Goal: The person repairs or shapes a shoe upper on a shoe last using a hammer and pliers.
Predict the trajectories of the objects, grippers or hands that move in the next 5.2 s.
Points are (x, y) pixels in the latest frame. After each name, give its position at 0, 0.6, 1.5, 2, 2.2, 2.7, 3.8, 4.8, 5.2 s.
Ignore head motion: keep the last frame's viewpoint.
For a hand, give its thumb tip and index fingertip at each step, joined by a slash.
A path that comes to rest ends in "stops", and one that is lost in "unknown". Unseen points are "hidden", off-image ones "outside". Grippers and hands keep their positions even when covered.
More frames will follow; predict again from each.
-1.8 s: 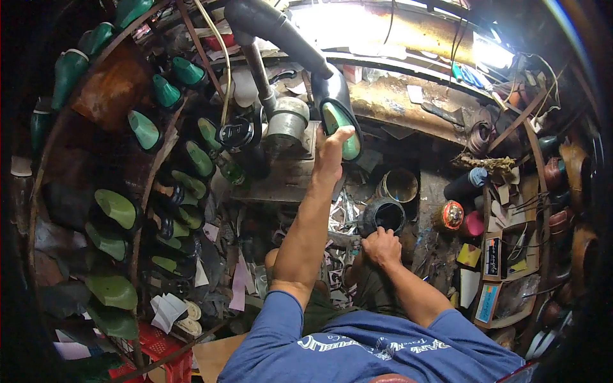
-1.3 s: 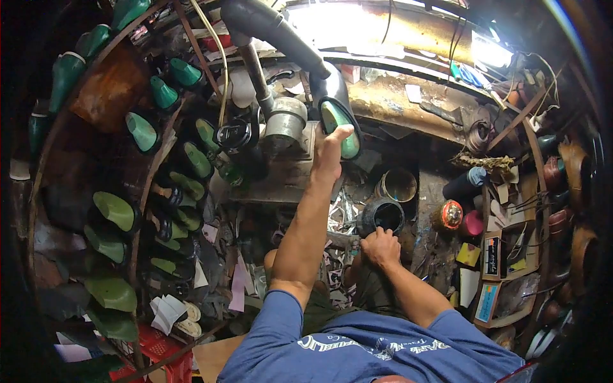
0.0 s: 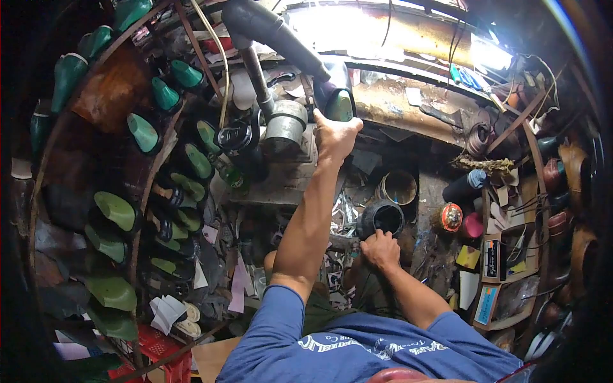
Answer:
black shoe upper on green last: (335, 94) (337, 93) (338, 104) (339, 109) (338, 110) (330, 99) (336, 107) (357, 269) (354, 272)
left hand: (358, 121)/(315, 110) (361, 119)/(315, 109) (357, 121)/(337, 110) (355, 124)/(345, 114) (352, 124)/(342, 115) (355, 122)/(322, 112) (354, 133)/(320, 122) (333, 297)/(332, 261) (327, 299)/(330, 260)

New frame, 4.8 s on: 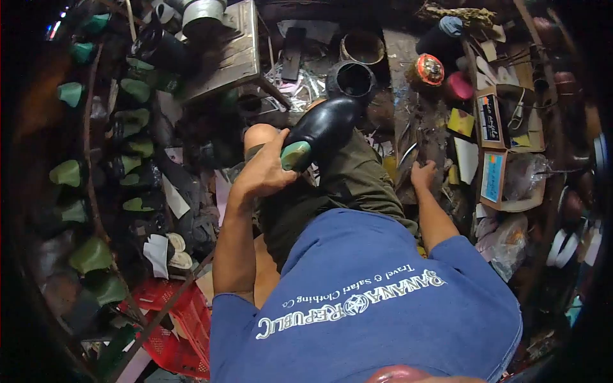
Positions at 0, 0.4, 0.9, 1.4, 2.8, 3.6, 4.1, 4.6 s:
black shoe upper on green last: (319, 133) (317, 137) (316, 136) (308, 140) (305, 149) (308, 141) (304, 149) (309, 143)
cobbler's hammer: hidden (413, 181) (392, 118) (343, 127) (317, 115) (350, 122) (311, 123) (319, 100)
left hand: (297, 173)/(288, 131) (292, 177)/(283, 128) (293, 177)/(282, 132) (290, 176)/(278, 132) (296, 179)/(275, 136) stops
right hand: (413, 160)/(425, 159) (408, 184)/(416, 180) (374, 139)/(376, 121) (352, 147)/(352, 137) (334, 135)/(329, 120) (350, 148)/(348, 135) (337, 134)/(331, 120) (338, 116)/(331, 102)

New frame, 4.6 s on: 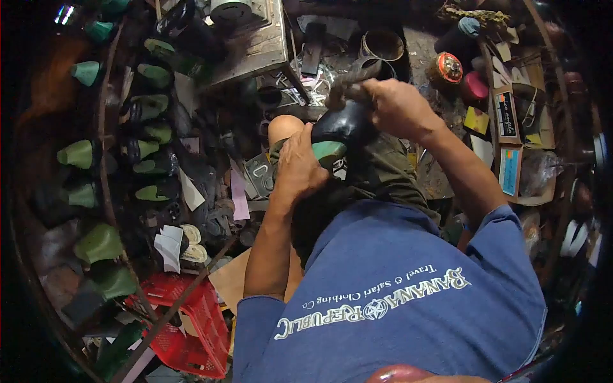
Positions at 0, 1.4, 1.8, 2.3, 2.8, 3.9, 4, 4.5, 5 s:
black shoe upper on green last: (341, 131) (345, 128) (339, 121) (327, 123) (342, 120) (311, 17) (308, 4) outside outside
cobbler's hammer: (355, 87) (407, 120) (433, 166) hidden hidden hidden hidden hidden hidden
left hand: (324, 163)/(307, 124) (327, 169)/(311, 120) (340, 164)/(318, 131) (332, 151)/(329, 134) (328, 150)/(358, 141) (316, 37)/(332, 39) (316, 20)/(329, 22) outside outside
right hand: (374, 104)/(367, 90) (397, 141)/(394, 127) (432, 172)/(436, 160) (415, 133)/(421, 121) (357, 72)/(329, 81) (355, 103)/(366, 92) (351, 97)/(368, 90) stops

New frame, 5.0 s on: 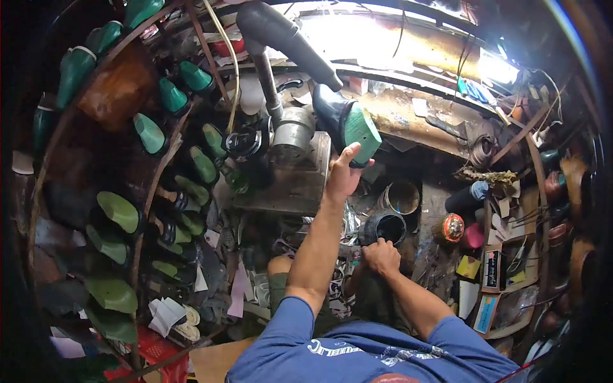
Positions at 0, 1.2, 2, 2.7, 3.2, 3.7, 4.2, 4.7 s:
black shoe upper on green last: (346, 124) (351, 119) (355, 111) (351, 123) (353, 124) (352, 124) (345, 124) (350, 123)
left hand: (353, 144)/(362, 139) (361, 132)/(369, 129) (367, 116)/(371, 116) (359, 143)/(370, 137) (361, 148)/(372, 141) (358, 147)/(371, 139) (352, 144)/(365, 138) (360, 145)/(370, 138)
right hand: (365, 248)/(379, 244) (364, 247)/(379, 243) (364, 247)/(379, 242) (364, 248)/(379, 243) (364, 248)/(379, 243) (364, 248)/(378, 243) (470, 359)/(447, 347) outside

